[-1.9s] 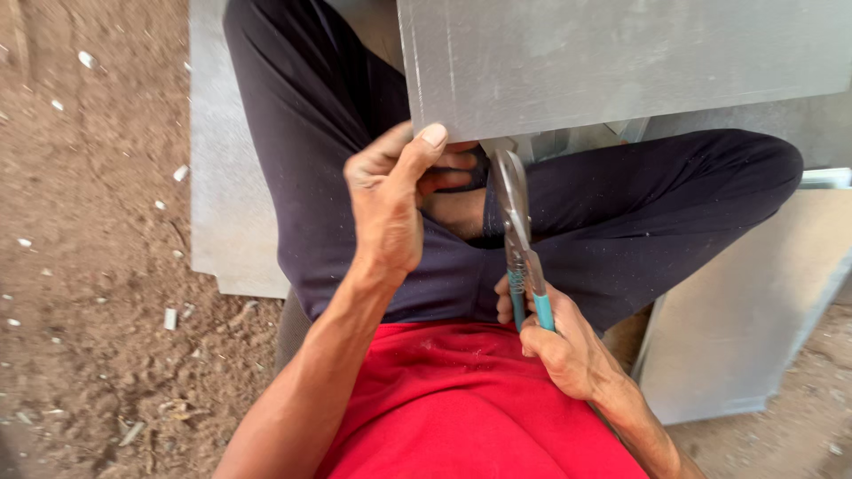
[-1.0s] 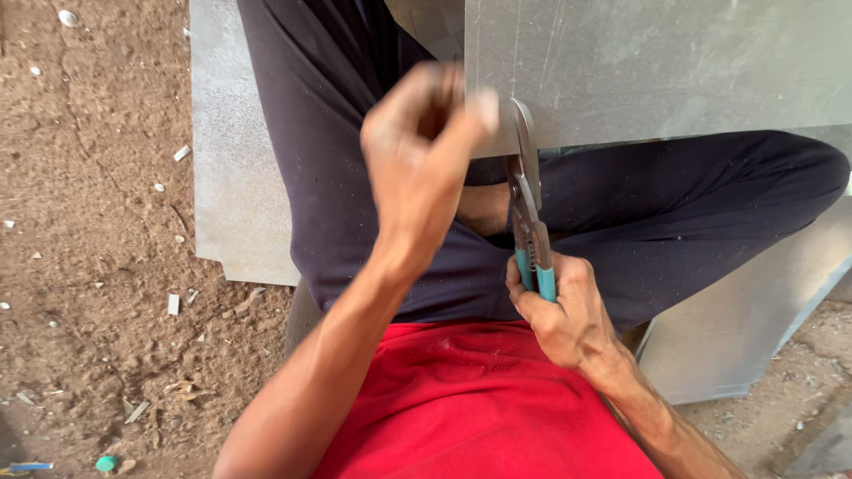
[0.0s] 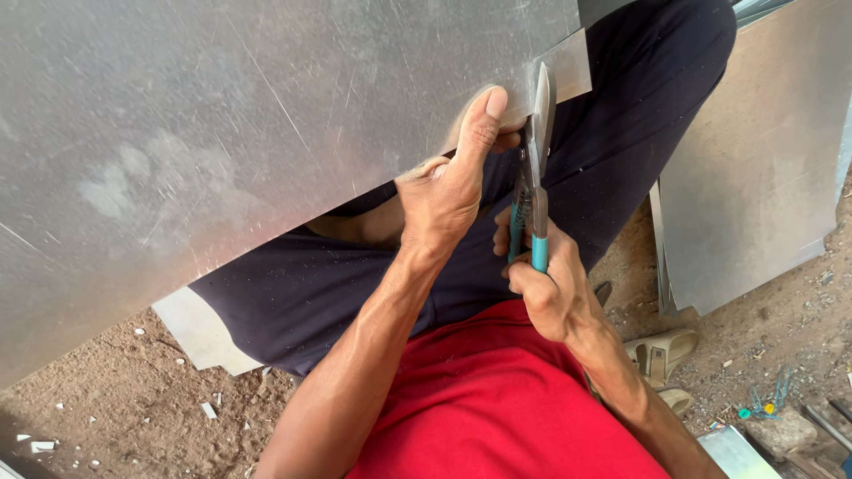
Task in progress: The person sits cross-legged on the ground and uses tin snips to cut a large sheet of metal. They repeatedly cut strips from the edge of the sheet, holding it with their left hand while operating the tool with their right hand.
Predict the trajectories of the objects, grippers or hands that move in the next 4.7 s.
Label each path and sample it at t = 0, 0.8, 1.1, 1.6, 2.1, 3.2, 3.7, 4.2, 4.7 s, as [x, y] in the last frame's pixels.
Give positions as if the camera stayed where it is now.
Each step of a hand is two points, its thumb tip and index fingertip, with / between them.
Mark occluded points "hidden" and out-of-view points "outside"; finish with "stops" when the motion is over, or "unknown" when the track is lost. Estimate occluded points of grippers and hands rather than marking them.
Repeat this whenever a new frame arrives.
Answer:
tin snips with teal handles: [534, 184] [478, 209] [487, 243] [483, 186] [497, 220] [402, 200] [389, 185] [470, 201] [555, 174]
large metal sheet: [253, 126] [62, 48] outside [848, 157] [753, 177] stops
large metal sheet: hidden hidden hidden outside outside outside outside outside [262, 77]
left hand: [493, 116]/[496, 98] [344, 163]/[339, 129] [408, 193]/[372, 156] [813, 258]/[767, 243] [528, 7]/outside [219, 184]/[228, 157] [232, 180]/[241, 160] [185, 72]/[280, 123] [512, 102]/[510, 90]
right hand: [526, 271]/[505, 227] [510, 268]/[502, 259] [481, 273]/[472, 269] [462, 268]/[453, 263] [487, 285]/[470, 272] [444, 293]/[406, 247] [427, 269]/[415, 259] [515, 289]/[463, 258] [544, 273]/[513, 215]

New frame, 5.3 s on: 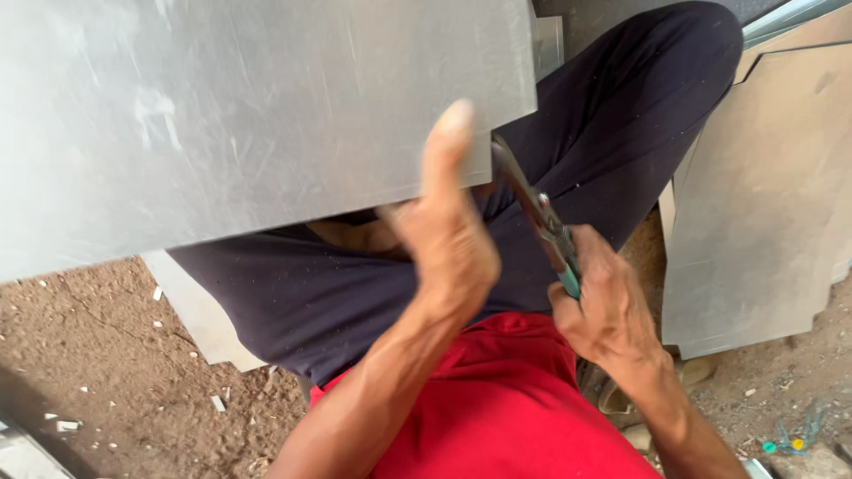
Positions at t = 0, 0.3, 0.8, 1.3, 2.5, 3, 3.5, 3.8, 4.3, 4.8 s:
tin snips with teal handles: [543, 221] [564, 255] [454, 245] [436, 224] [541, 187] [541, 202] [532, 215] [489, 218] [390, 211] [401, 207]
large metal sheet: [253, 113] [231, 111] [502, 41] [486, 51] [301, 103] [288, 94] [254, 78] [392, 14] [410, 21] [414, 29]
left hand: [445, 116]/[389, 96] [149, 231]/[140, 194] [326, 186]/[330, 166] [337, 191]/[341, 179] [500, 123]/[503, 102] [478, 76]/[472, 75] outside/[18, 146] [195, 208]/[208, 179] [265, 187]/[272, 164] [256, 161]/[260, 168]
right hand: [572, 284]/[566, 257] [550, 321]/[538, 317] [469, 342]/[442, 294] [448, 322]/[433, 288] [513, 288]/[500, 237] [545, 259]/[548, 248] [531, 284]/[526, 282] [501, 290]/[488, 279] [415, 309]/[385, 260] [429, 292]/[425, 290]

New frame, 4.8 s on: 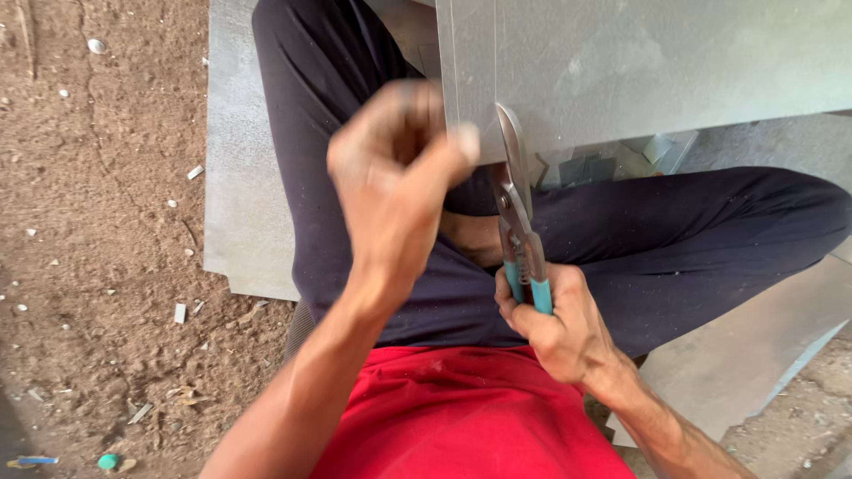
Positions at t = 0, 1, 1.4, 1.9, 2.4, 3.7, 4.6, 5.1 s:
tin snips with teal handles: [518, 216] [636, 263] [609, 268] [597, 279] [548, 265] [644, 280] [646, 276] [598, 259]
large metal sheet: [639, 67] [487, 77] [520, 69] [468, 60] [688, 106] [483, 53] [509, 58] outside
left hand: [471, 117]/[455, 125] [654, 205]/[644, 190] [687, 180]/[652, 163] [463, 124]/[473, 110] [505, 172]/[507, 161] [671, 175]/[662, 171] [702, 187]/[681, 176] [529, 123]/[511, 90]
right hand: [521, 307]/[508, 303] [602, 346]/[583, 295] [605, 328]/[588, 323] [584, 339]/[572, 341] [544, 351]/[514, 299] [596, 348]/[582, 293] [630, 319]/[634, 311] [594, 317]/[580, 309]

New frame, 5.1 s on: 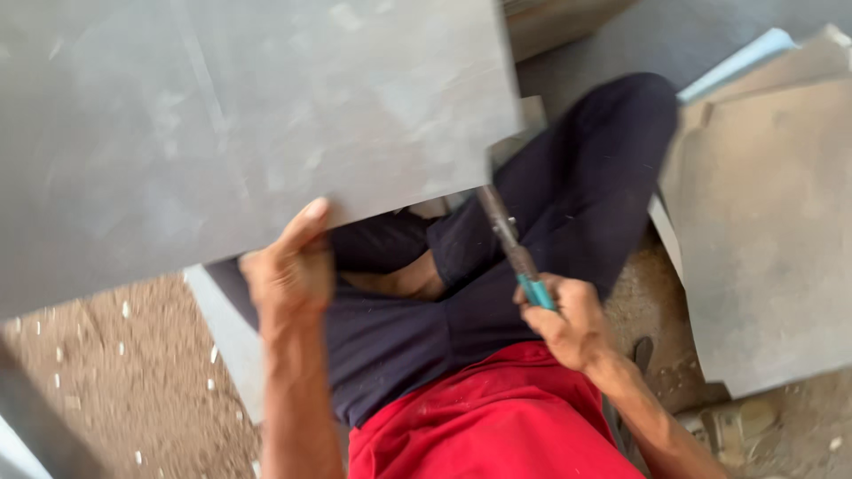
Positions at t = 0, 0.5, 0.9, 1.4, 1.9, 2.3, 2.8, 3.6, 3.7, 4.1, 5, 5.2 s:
tin snips with teal handles: [513, 250] [580, 316] [519, 279] [585, 260] [587, 258] [605, 238] [536, 229] [382, 272] [374, 269] [388, 258] [530, 256] [532, 251]
large metal sheet: [246, 120] [672, 146] [761, 231] hidden hidden hidden [731, 242] stops
large metal sheet: hidden outside outside outside outside outside [120, 182] [148, 213] [149, 213] [142, 216] [316, 167] [316, 160]
left hand: [331, 199]/[317, 181] [681, 275]/[661, 266] [726, 348]/[712, 347] [542, 297]/[535, 294] [555, 316]/[552, 316] [508, 209]/[495, 209] [117, 134]/[152, 169] [267, 263]/[275, 244] [257, 262]/[264, 241] [258, 264]/[266, 249] [480, 199]/[489, 192] [478, 203]/[489, 197]
right hand: [532, 303]/[522, 300] [552, 343]/[541, 331] [501, 349]/[491, 341] [562, 336]/[546, 315] [569, 310]/[557, 295] [580, 296]/[566, 283] [537, 303]/[526, 288] [413, 355]/[381, 309] [406, 354]/[373, 306] [421, 330]/[420, 326] [526, 344]/[502, 290] [538, 337]/[515, 307]

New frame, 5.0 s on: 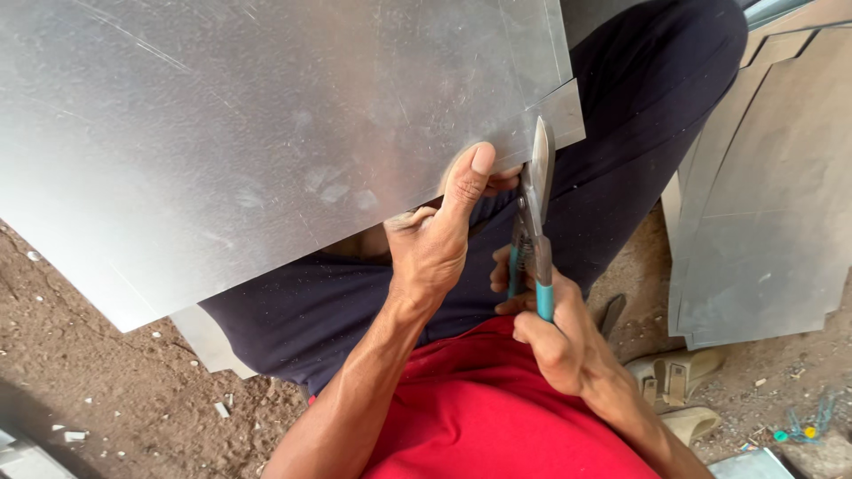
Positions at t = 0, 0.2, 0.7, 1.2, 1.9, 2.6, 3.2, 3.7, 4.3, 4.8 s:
tin snips with teal handles: [534, 224] [536, 218] [549, 231] [507, 241] [411, 235] [482, 246] [521, 193] [534, 195] [510, 210] [398, 246]
large metal sheet: [266, 126] [265, 120] [212, 140] [141, 202] [256, 134] [275, 114] [260, 117] [245, 111] [110, 159] [170, 155]
left hand: [485, 160]/[494, 149] [482, 164]/[493, 155] [498, 113]/[496, 125] [153, 230]/[171, 221] [289, 222]/[304, 205] [296, 124]/[346, 164] [484, 129]/[480, 112] [470, 108]/[468, 100] outside [223, 216]/[233, 197]
right hand: [525, 323]/[499, 260] [538, 316]/[512, 279] [554, 287]/[545, 281] [519, 315]/[510, 315] [438, 332]/[414, 282] [507, 324]/[470, 286] [503, 292]/[485, 241] [533, 255]/[538, 242] [515, 283]/[504, 281] [426, 337]/[393, 295]

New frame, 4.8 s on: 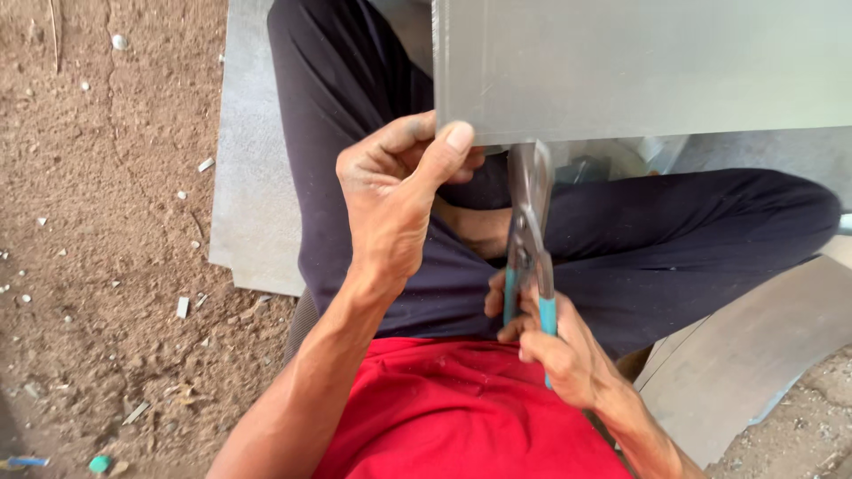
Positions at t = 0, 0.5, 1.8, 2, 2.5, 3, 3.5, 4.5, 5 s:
tin snips with teal handles: [530, 246] [507, 213] [622, 259] [623, 255] [659, 281] [556, 262] [545, 229] [632, 265] [621, 242]
large metal sheet: [639, 69] [619, 68] [507, 71] [529, 69] [552, 36] [697, 91] [673, 91] [487, 13] [467, 61]
left hand: [452, 139]/[456, 127] [463, 144]/[460, 140] [646, 190]/[638, 178] [663, 187]/[655, 174] [716, 213]/[702, 183] [479, 135]/[483, 130] [512, 153]/[515, 150] [622, 139]/[602, 162] [639, 174]/[632, 160]
right hand: [526, 338]/[492, 287] [510, 313]/[484, 281] [595, 339]/[574, 300] [589, 325]/[575, 319] [620, 335]/[605, 327] [555, 346]/[532, 315] [534, 320]/[511, 266] [592, 334]/[571, 284] [583, 317]/[572, 273]

